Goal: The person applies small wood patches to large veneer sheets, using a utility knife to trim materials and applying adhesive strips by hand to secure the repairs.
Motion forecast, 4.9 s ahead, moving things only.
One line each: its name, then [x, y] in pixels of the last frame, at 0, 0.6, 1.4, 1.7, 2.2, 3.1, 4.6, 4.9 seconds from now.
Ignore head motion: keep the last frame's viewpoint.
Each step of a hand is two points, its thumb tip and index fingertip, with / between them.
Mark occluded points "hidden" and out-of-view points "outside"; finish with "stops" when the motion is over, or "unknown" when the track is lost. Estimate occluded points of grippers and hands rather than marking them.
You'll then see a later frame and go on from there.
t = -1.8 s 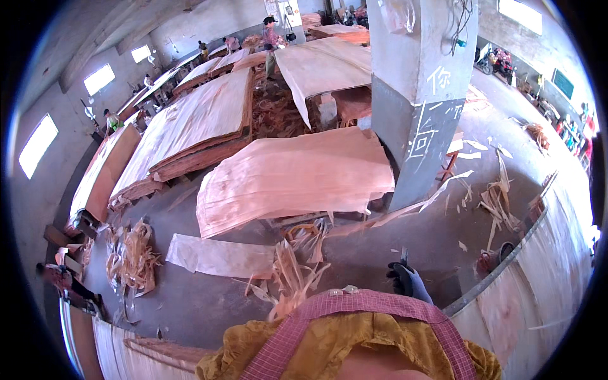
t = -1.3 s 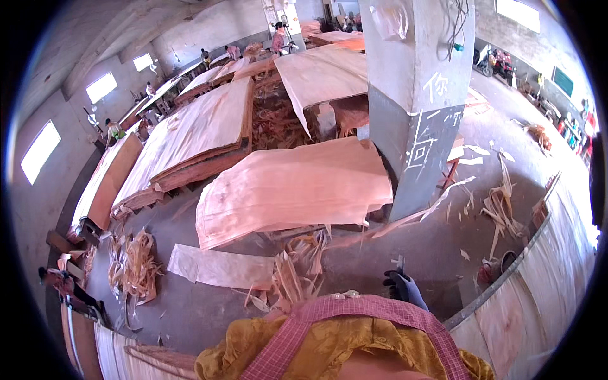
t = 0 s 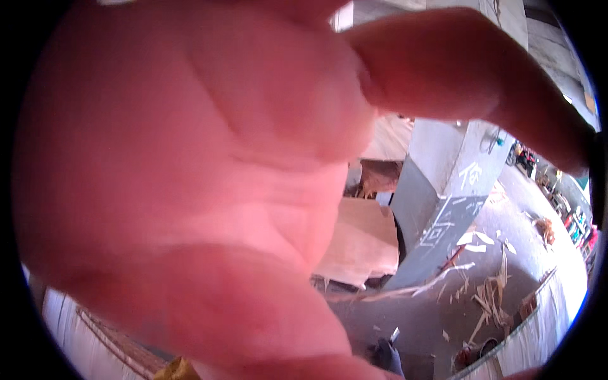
utility knife: [393, 337] [404, 344] hidden hidden outside hidden hidden hidden
white adhesive tape strip: hidden hidden hidden hidden hidden [497, 371] [505, 313] [481, 343]
left hand: [386, 252]/[375, 84] [401, 275]/[422, 236] [434, 319]/[426, 317] [488, 336]/[489, 334] unknown
right hand: [383, 337]/[376, 343] [392, 343]/[388, 349] unknown

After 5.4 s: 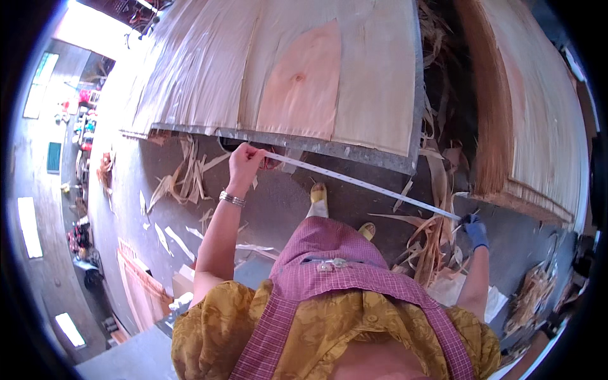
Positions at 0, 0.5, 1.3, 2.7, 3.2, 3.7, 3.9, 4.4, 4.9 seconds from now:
utility knife: hidden [310, 122] [295, 112] [365, 83] [368, 75] [357, 81] [345, 55] [307, 52] [346, 16]
white adhesive tape strip: [359, 182] [295, 131] [302, 127] [376, 125] [373, 114] [374, 109] [373, 86] [341, 77] [374, 37]
left hand: [264, 151]/[259, 155] [272, 126]/[266, 131] [274, 133]/[264, 122] [343, 145]/[337, 129] [339, 91]/[330, 76] [343, 94]/[338, 79] [345, 93]/[340, 78] [304, 56]/[295, 46] [310, 43]/[301, 36]
right hand: [464, 221]/[464, 220] [303, 128]/[303, 136] [301, 114]/[304, 112] [358, 89]/[358, 93] [355, 77]/[356, 82] [353, 84]/[355, 87] [346, 55]/[344, 55] [298, 56]/[300, 60] [339, 19]/[340, 22]

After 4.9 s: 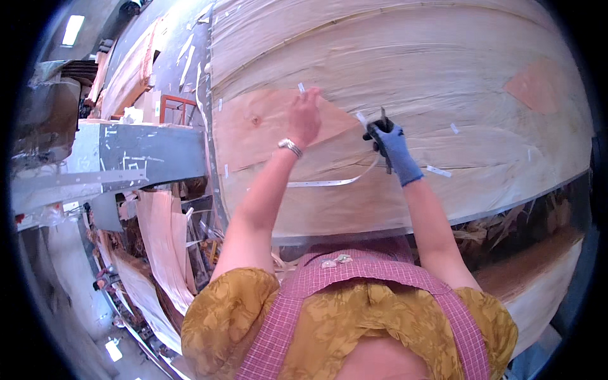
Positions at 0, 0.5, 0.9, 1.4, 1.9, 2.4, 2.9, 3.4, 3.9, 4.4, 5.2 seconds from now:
utility knife: [385, 131] [384, 135] [325, 93] [291, 96] [322, 71] [538, 203] [565, 143] [512, 99] [534, 85] [537, 83] [566, 91]
white adhesive tape strip: [355, 179] [358, 174] [350, 164] [318, 140] [325, 118] [506, 186] [555, 180] [522, 145] [534, 121] [537, 112] [568, 117]
left hand: [313, 107]/[319, 91] [350, 143]/[364, 125] [285, 114]/[282, 103] [271, 106]/[274, 92] [272, 109]/[273, 95] [319, 81]/[318, 67] [495, 120]/[494, 103] [500, 98]/[494, 77] [500, 104]/[497, 88] [524, 81]/[524, 73] [560, 114]/[559, 105]
right hand: [371, 124]/[370, 128] [376, 138]/[377, 141] [310, 92]/[311, 95] [282, 103]/[291, 106] [311, 75]/[313, 77] [532, 194]/[529, 197] [562, 137]/[557, 134] [508, 94]/[503, 99] [530, 82]/[527, 85] [538, 83]/[537, 82] [566, 89]/[564, 91]

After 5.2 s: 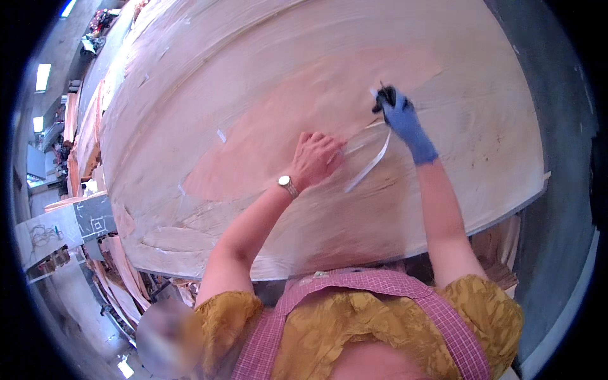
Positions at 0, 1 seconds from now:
utility knife: [387, 95] [462, 88]
white adhesive tape strip: [382, 152] [451, 118]
left hand: [334, 161]/[342, 139] [423, 66]/[422, 48]
right hand: [377, 96]/[380, 99] [452, 75]/[450, 80]

